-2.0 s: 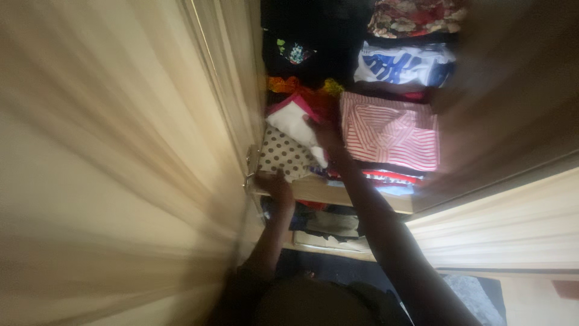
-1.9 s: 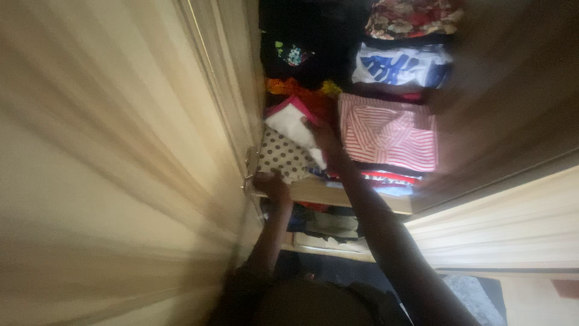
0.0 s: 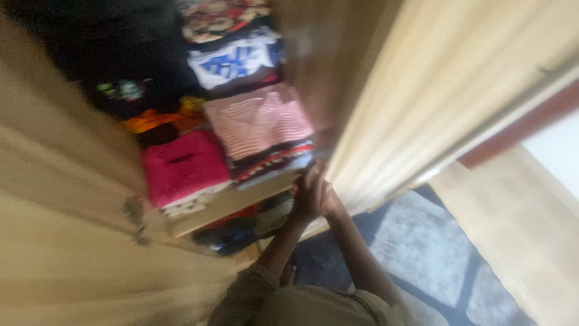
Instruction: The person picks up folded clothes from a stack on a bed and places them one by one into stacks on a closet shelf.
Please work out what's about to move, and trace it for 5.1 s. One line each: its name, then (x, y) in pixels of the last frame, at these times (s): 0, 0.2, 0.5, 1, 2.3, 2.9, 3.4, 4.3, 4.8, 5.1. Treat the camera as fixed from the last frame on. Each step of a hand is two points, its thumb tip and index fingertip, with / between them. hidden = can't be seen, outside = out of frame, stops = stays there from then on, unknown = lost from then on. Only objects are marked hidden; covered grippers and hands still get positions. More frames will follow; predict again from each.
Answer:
folded beige garment: hidden hidden outside outside outside outside outside outside (494, 314) (457, 281)
left hand: (326, 181)/(324, 163) (366, 204)/(370, 186) (415, 253)/(422, 240) (472, 324)/(479, 315) outside outside outside outside (431, 259)/(434, 252) (397, 237)/(401, 229)
right hand: (301, 178)/(302, 161) (344, 185)/(334, 177) (402, 219)/(383, 217) (449, 279)/(436, 268) outside outside outside outside outside/(432, 320) (451, 299)/(416, 265)

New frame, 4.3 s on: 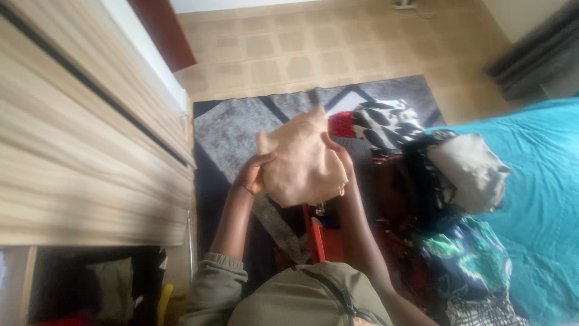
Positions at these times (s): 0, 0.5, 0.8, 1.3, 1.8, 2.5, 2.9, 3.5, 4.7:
folded beige garment: (302, 161) (225, 166) (201, 178) (159, 204) (92, 242) outside outside outside outside
left hand: (274, 153)/(283, 149) (215, 164)/(219, 154) (195, 181)/(194, 171) (172, 209)/(166, 201) (81, 293)/(98, 253) (48, 315)/(33, 308) outside outside outside
right hand: (327, 133)/(308, 139) (278, 171)/(273, 177) (250, 164)/(224, 175) (198, 180)/(196, 174) (144, 199)/(143, 194) (62, 221)/(56, 212) outside outside outside

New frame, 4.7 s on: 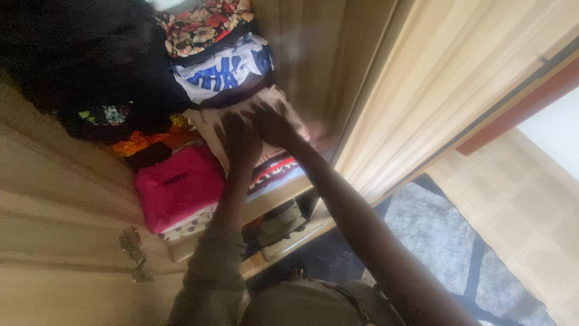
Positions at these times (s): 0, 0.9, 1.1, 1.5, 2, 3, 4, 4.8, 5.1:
left hand: (251, 123)/(232, 110) (243, 128)/(224, 113) (241, 129)/(224, 116) (264, 155)/(240, 138) (338, 200)/(312, 182) outside/(477, 323) outside outside outside
right hand: (251, 123)/(244, 111) (286, 170)/(280, 151) (311, 203)/(310, 188) (328, 224)/(333, 204) (369, 239)/(379, 223) (488, 324)/(470, 313) outside outside outside

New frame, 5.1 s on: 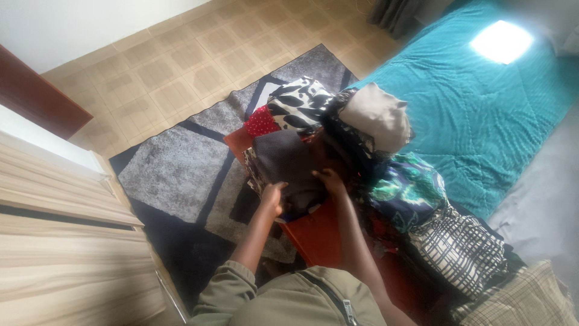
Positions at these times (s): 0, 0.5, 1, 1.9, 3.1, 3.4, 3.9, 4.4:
folded black fine-dotted garment: (288, 167) (288, 166) (293, 163) (258, 198) outside outside outside outside
left hand: (286, 182)/(273, 185) (288, 179)/(282, 182) (283, 178)/(280, 179) (199, 198)/(224, 186) outside outside outside outside
right hand: (314, 173)/(325, 171) (326, 175)/(307, 184) (306, 176)/(307, 178) (304, 188)/(297, 175) outside outside outside outside

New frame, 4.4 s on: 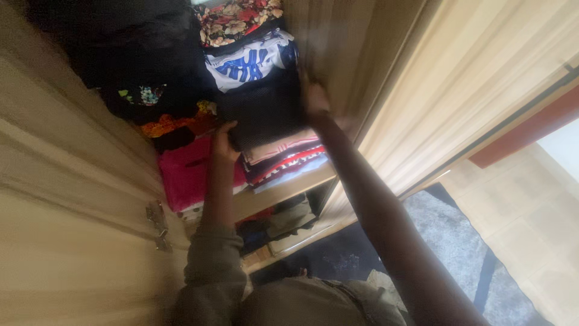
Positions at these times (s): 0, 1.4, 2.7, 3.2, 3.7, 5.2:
folded black fine-dotted garment: (262, 110) (265, 111) (266, 137) (266, 137) (266, 137) hidden
left hand: (236, 124)/(237, 110) (263, 113)/(243, 100) (260, 123)/(240, 112) (310, 176)/(284, 159) (404, 244)/(410, 229) outside
right hand: (307, 85)/(301, 72) (278, 103)/(279, 90) (350, 210)/(350, 200) (375, 232)/(376, 222) (401, 249)/(394, 241) outside

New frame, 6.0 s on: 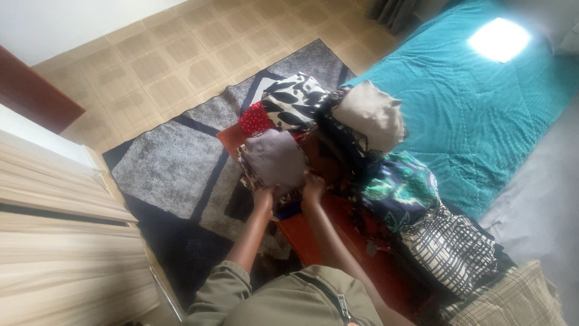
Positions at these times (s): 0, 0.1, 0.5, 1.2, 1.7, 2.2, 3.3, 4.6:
folded mauve-grey garment: (275, 158) (275, 160) (275, 159) (282, 163) (236, 181) (205, 206) (94, 325) outside
left hand: (276, 183)/(274, 182) (276, 182)/(277, 182) (277, 179)/(278, 178) (270, 181)/(283, 176) (220, 183)/(235, 172) (173, 222)/(195, 200) (135, 284)/(121, 278) outside
right hand: (304, 172)/(313, 172) (303, 172)/(305, 175) (300, 168)/(291, 170) (294, 164)/(300, 159) (261, 176)/(261, 168) (230, 188)/(230, 179) (131, 246)/(141, 243) outside

